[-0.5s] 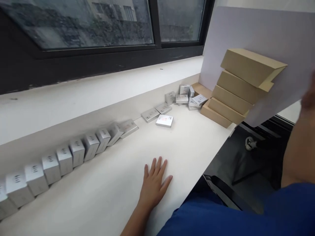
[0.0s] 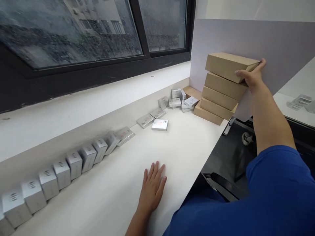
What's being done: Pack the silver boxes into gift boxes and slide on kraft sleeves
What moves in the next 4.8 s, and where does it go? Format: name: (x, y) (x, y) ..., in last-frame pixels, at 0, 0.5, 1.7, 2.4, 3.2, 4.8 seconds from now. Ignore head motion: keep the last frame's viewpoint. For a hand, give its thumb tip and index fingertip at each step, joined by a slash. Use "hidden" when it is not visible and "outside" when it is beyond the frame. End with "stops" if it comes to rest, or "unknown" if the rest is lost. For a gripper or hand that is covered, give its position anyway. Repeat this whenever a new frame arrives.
kraft gift box with black lining: (217, 84) (198, 104) (169, 169) (178, 174) (164, 172) (143, 221)
left hand: (163, 177)/(163, 165) (150, 181)/(133, 169) (139, 185)/(139, 172) (167, 213)/(160, 181) (139, 202)/(147, 183) (110, 219)/(104, 200)

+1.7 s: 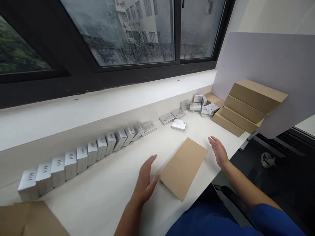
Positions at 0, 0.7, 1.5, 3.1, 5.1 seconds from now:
kraft gift box with black lining: (184, 168) (192, 175) (181, 168) (156, 208) (162, 171)
left hand: (156, 174)/(157, 163) (175, 210)/(174, 176) (154, 190)/(165, 174) (129, 197)/(127, 179) unknown
right hand: (212, 140)/(208, 138) (196, 143)/(191, 146) (196, 144)/(195, 150) unknown

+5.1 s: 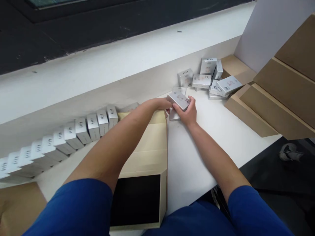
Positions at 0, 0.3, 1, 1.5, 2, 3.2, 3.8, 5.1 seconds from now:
small stack of silver boxes: (178, 104) (177, 105) (184, 113) (181, 120) outside (114, 203) (102, 203) (96, 219)
bunch of silver boxes: (102, 121) (102, 121) (102, 121) (102, 121) (102, 121) (102, 121) (102, 121) (107, 110)
right hand: (173, 105)/(187, 96) (171, 108)/(183, 97) (209, 100)/(197, 95) (213, 99)/(198, 94) (205, 94)/(196, 97) (201, 95)/(196, 98) (190, 97)/(193, 100) (188, 98)/(188, 101)

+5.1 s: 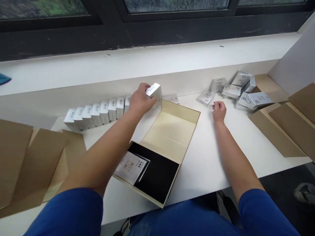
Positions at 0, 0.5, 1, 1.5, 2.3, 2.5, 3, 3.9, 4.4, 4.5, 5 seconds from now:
kraft gift box with black lining: (155, 161) (155, 161) (155, 161) (155, 161) (158, 155) (152, 162) (142, 175) (129, 185) stops
small stack of silver boxes: (131, 168) (131, 168) (131, 168) (131, 168) (131, 168) (131, 168) (138, 191) (145, 187) (146, 188) (146, 189) (150, 188)
bunch of silver boxes: (152, 93) (140, 120) (161, 139) (159, 161) (156, 179) (158, 173) (169, 182) (174, 180) (174, 183) (174, 185) (179, 186)
left hand: (156, 100)/(151, 89) (123, 123)/(129, 114) (132, 149)/(154, 135) (127, 179)/(144, 149) (124, 163)/(133, 152) (113, 184)/(125, 164) (129, 194)/(129, 183) (139, 189)/(142, 172) (139, 189)/(142, 172) (139, 189)/(142, 172) (135, 193)/(142, 179)
right hand: (216, 101)/(214, 105) (222, 99)/(219, 104) (143, 175)/(140, 146) (123, 218)/(133, 156) (149, 208)/(154, 170) (158, 196)/(159, 169) (161, 207)/(156, 175) (160, 179)/(155, 168) (159, 183)/(153, 176) (157, 183)/(153, 179) (186, 117)/(190, 109)

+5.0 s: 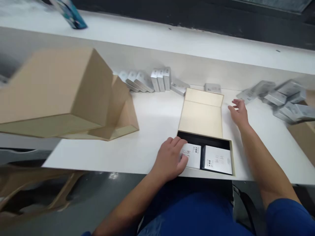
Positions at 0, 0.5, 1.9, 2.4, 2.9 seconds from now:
kraft gift box with black lining: (204, 141) (212, 147) hidden (160, 162) (123, 168)
kraft gift box: (112, 115) (112, 115) (112, 115) (100, 132) (104, 123)
left hand: (181, 156)/(185, 147) (195, 168)/(188, 138) (90, 149)/(12, 136) (106, 133)/(72, 127) (88, 131)/(89, 113)

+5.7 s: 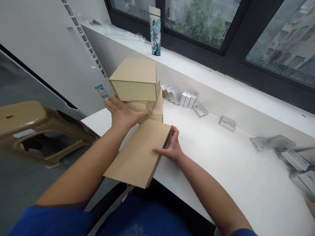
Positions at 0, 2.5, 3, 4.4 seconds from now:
kraft gift box: (135, 79) (135, 79) (146, 76) (143, 78)
kraft gift box: (142, 106) (159, 108) stops
left hand: (149, 112)/(120, 94) (145, 91)/(109, 68) (165, 99)/(149, 82) (147, 96)/(130, 80)
right hand: (152, 151)/(170, 126) (159, 120)/(158, 113) (159, 120)/(156, 113) unknown

